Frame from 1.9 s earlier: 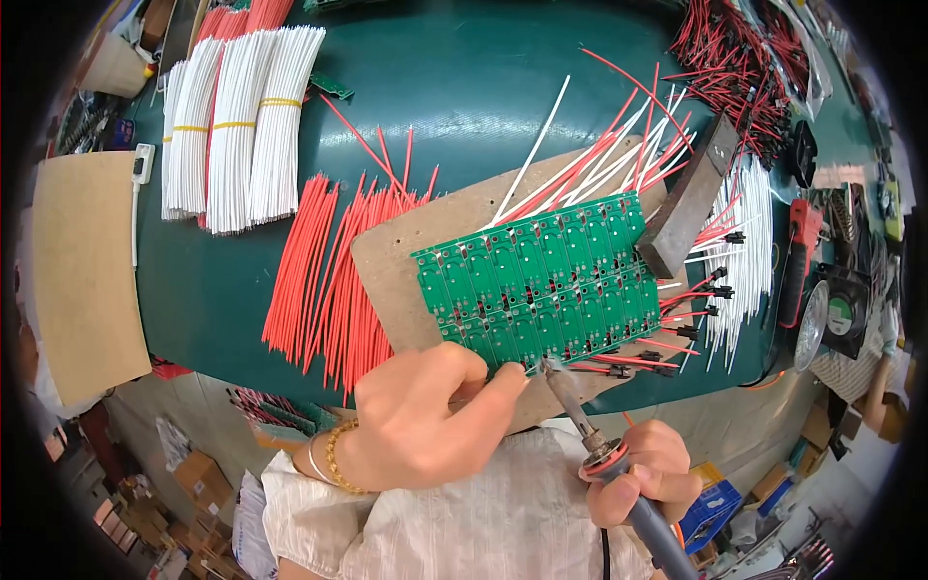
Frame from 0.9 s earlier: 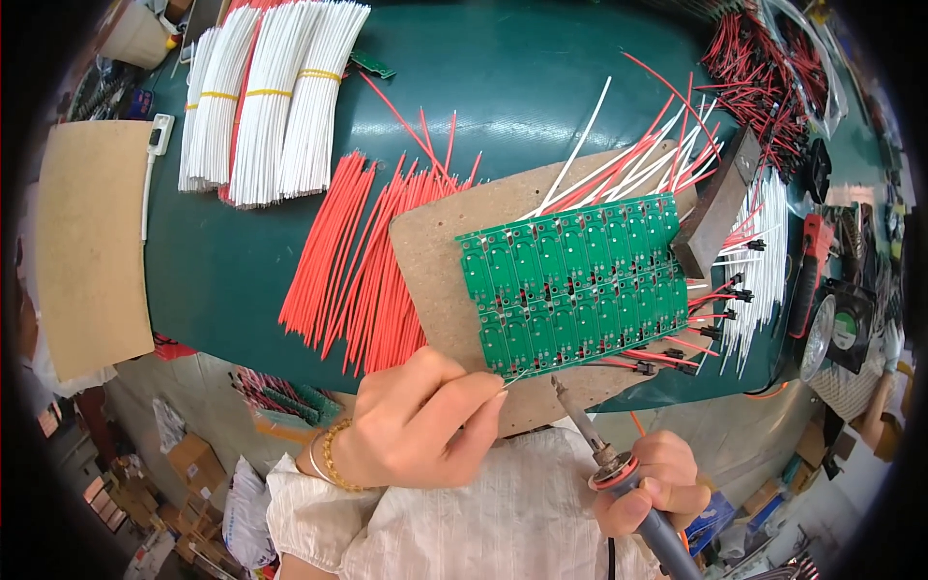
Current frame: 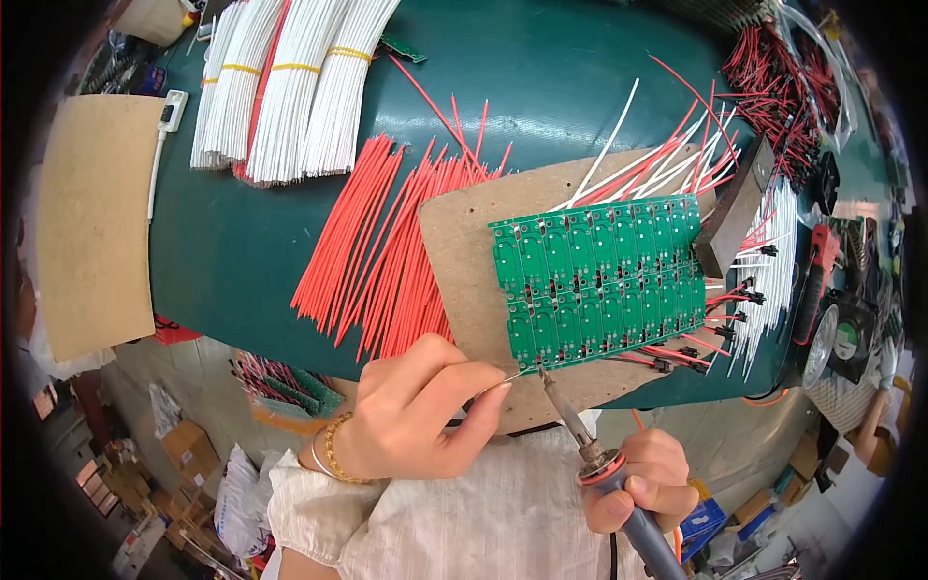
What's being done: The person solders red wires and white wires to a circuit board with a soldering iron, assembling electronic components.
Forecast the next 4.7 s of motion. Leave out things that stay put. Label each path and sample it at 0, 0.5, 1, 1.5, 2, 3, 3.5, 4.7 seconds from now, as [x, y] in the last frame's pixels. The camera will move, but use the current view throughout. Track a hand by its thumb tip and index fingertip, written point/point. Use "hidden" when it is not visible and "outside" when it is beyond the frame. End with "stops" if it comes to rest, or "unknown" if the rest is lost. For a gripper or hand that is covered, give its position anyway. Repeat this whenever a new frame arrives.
soldering iron with gray handle: [605, 473] [607, 480] [609, 434] [610, 423] [598, 421] [642, 423] [644, 417] [673, 418]
thin solder wire: [519, 376] [509, 377] [519, 330] [525, 317] [519, 307] [525, 321] [544, 321] [563, 307]
left hand: [490, 380]/[491, 371] [469, 384]/[485, 373] [492, 340]/[492, 326] [494, 333]/[498, 318] [495, 321]/[499, 304] [499, 340]/[507, 317] [517, 339]/[527, 323] [532, 326]/[535, 308]
right hand: [600, 495]/[638, 481] [612, 500]/[646, 487] [605, 456]/[649, 443] [607, 443]/[655, 429] [594, 444]/[646, 430] [656, 436]/[686, 432] [655, 435]/[692, 422] [692, 427]/[711, 422]

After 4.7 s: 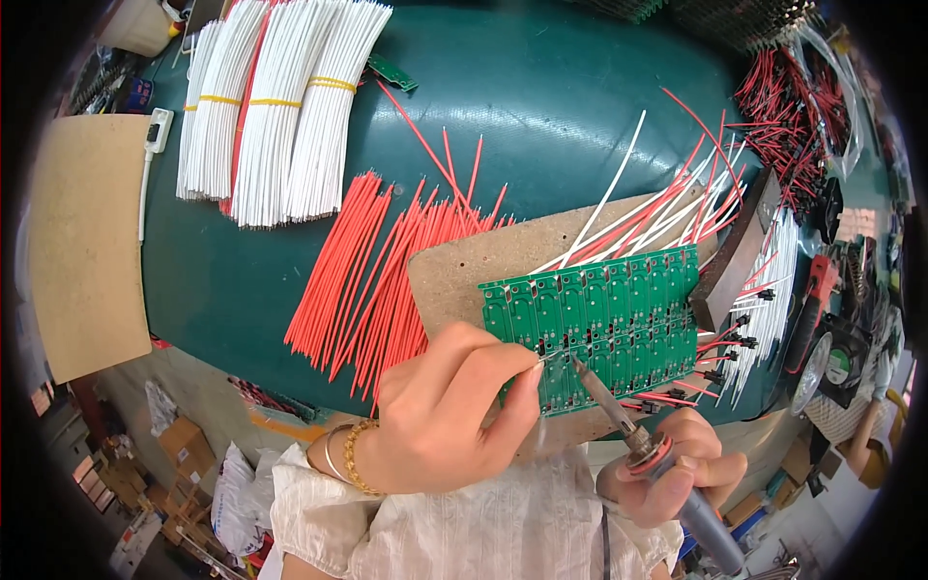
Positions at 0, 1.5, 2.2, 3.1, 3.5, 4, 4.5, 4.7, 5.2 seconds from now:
soldering iron with gray handle: [654, 460] [657, 447] [675, 447] [703, 434] [672, 436] [679, 433] [692, 448] [678, 437] [660, 463]
thin solder wire: [551, 355] [572, 350] [555, 363] [554, 372] [565, 364] [584, 352] [575, 355] [588, 343] [577, 342]
left hand: [520, 371]/[523, 359] [526, 375]/[555, 353] [527, 377]/[533, 365] [522, 384]/[524, 367] [531, 379]/[542, 368] [547, 367]/[560, 354] [538, 376]/[556, 362] [553, 357]/[561, 348] [544, 365]/[561, 348]
right hand: [671, 472]/[691, 463] [684, 456]/[693, 454] [704, 456]/[707, 451] [712, 437]/[740, 424] [670, 446]/[710, 432] [704, 439]/[713, 437] [719, 448]/[721, 448] [713, 436]/[713, 445] [670, 471]/[692, 474]

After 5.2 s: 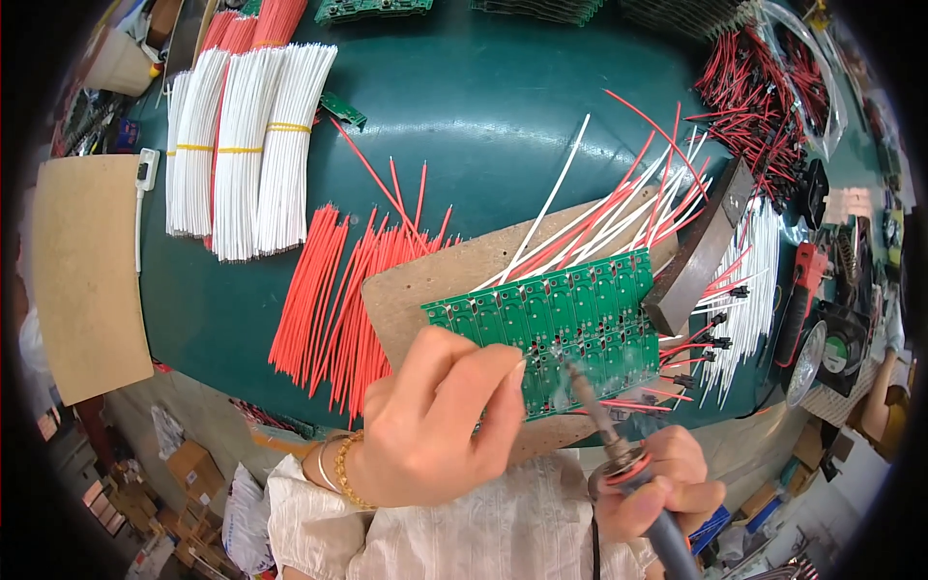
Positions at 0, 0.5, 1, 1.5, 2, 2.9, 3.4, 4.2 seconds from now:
soldering iron with gray handle: [628, 470] [647, 441] [661, 428] [664, 434] [676, 428] [667, 427] [688, 425] [688, 416]
thin solder wire: [532, 352] [575, 339] [570, 345] [571, 362] [588, 347] [588, 339] [602, 337] [608, 335]
left hand: [504, 376]/[514, 359] [536, 358]/[552, 339] [536, 363]/[551, 349] [525, 390]/[546, 378] [552, 364]/[568, 349] [548, 355]/[563, 342] [573, 350]/[578, 344] [577, 354]/[586, 345]
right hand: [636, 478]/[665, 480] [669, 447]/[679, 452] [694, 436]/[698, 435] [697, 440]/[702, 436] [703, 431]/[706, 435] [695, 430]/[697, 441] [733, 431]/[712, 439] [729, 416]/[718, 427]

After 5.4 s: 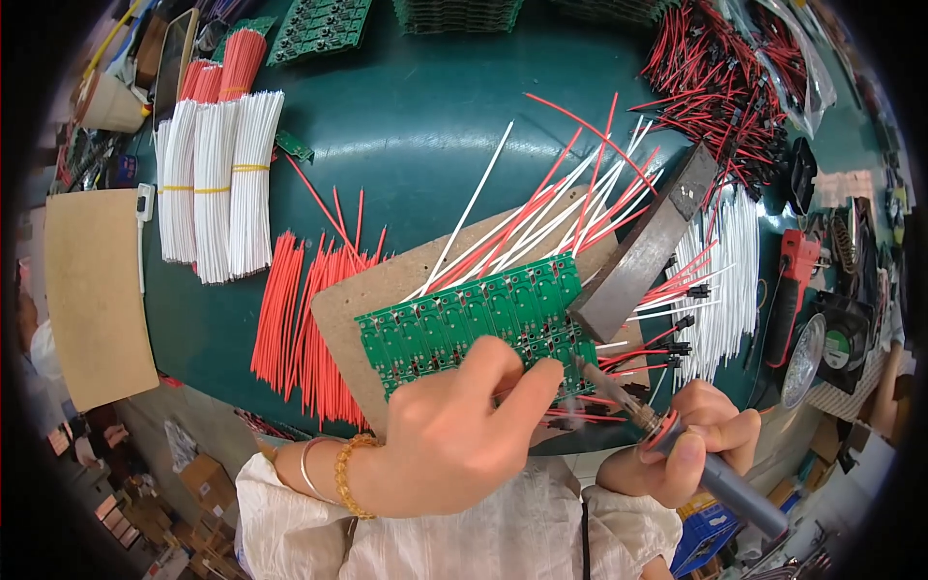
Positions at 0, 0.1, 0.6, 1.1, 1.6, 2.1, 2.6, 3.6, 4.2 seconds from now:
soldering iron with gray handle: [666, 435] [676, 438] [643, 426] [657, 433] [678, 441] [669, 449] [499, 462] [463, 430] [481, 413]
thin solder wire: [566, 361] [553, 345] [562, 333] [565, 349] [580, 363] [556, 387] [362, 350] [388, 332] [407, 326]
left hand: [515, 383]/[530, 369] [519, 368]/[526, 357] [530, 348]/[531, 341] [526, 378]/[542, 353] [547, 377]/[549, 371] [485, 410]/[509, 384] [350, 363]/[333, 356] [372, 350]/[360, 342] [395, 344]/[384, 334]
right hand: [688, 439]/[698, 438] [704, 434]/[701, 441] [673, 432]/[675, 439] [697, 433]/[690, 442] [719, 442]/[709, 455] [706, 446]/[703, 457] [511, 506]/[562, 482] [455, 446]/[530, 444] [485, 429]/[544, 436]

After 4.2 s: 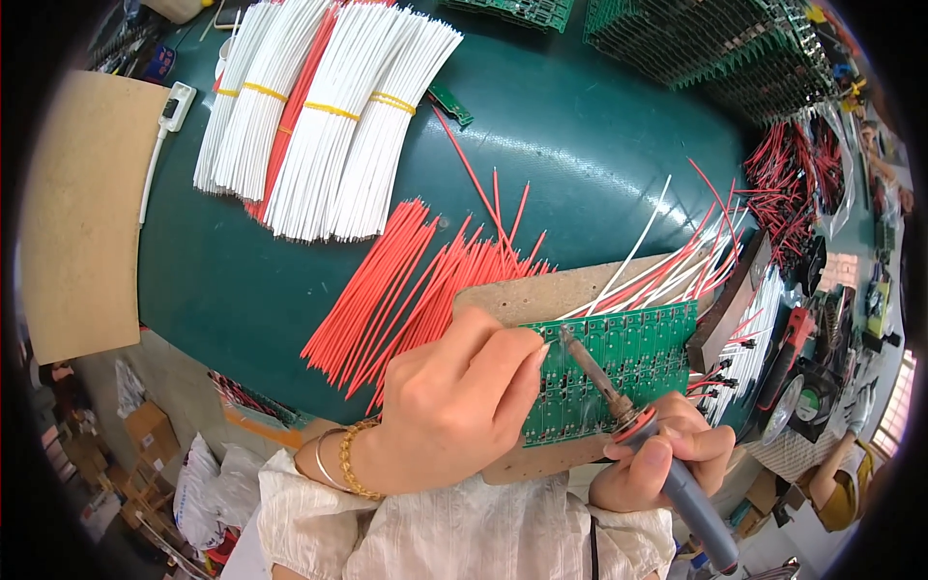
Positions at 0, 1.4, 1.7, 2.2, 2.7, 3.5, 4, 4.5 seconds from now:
soldering iron with gray handle: [637, 426] [652, 440] [652, 427] [680, 433] [673, 429] [680, 423] [696, 409] [701, 421]
thin solder wire: [552, 339] [542, 342] [569, 341] [572, 347] [590, 345] [606, 345] [621, 330] [624, 351]
left hand: [526, 354]/[529, 344] [517, 360]/[521, 347] [542, 355]/[547, 344] [546, 360]/[553, 351] [554, 357]/[570, 348] [571, 352]/[587, 344] [597, 344]/[601, 336] [583, 361]/[601, 353]
right hand: [671, 437]/[674, 443] [687, 448]/[687, 444] [685, 432]/[685, 440] [715, 435]/[706, 443] [709, 429]/[703, 437] [705, 425]/[707, 427] [716, 415]/[725, 410] [721, 417]/[727, 417]

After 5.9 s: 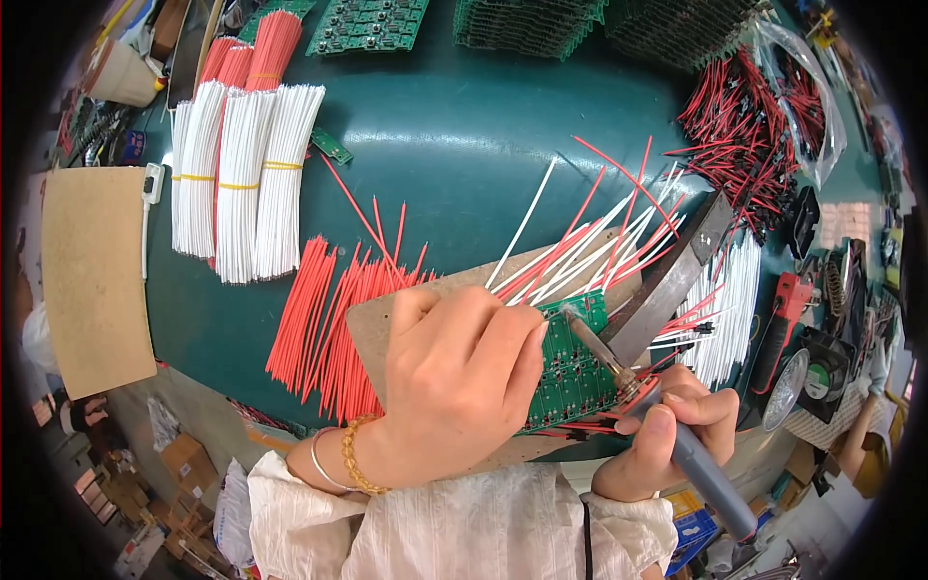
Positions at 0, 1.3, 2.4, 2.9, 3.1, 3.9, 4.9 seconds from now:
soldering iron with gray handle: [642, 397] [657, 418] [717, 336] [726, 312] [719, 308] [689, 293] [771, 406]
thin solder wire: [554, 315] [576, 312] [594, 298] [597, 312] [598, 315] hidden hidden
dark metal bar: [671, 281] [671, 281] [671, 281] [671, 281] [671, 281] [666, 281] [651, 186]
left hand: [528, 327]/[529, 325] [549, 319]/[547, 324] [570, 308]/[563, 311] [570, 317]/[563, 324] [566, 322]/[559, 332] [541, 396]/[540, 382] [551, 373]/[554, 360]
right hand: [651, 400]/[674, 405] [686, 421]/[685, 435] [720, 317]/[745, 327] [733, 292]/[758, 293] [718, 291]/[747, 287] [661, 331]/[666, 324] [764, 472]/[785, 378]

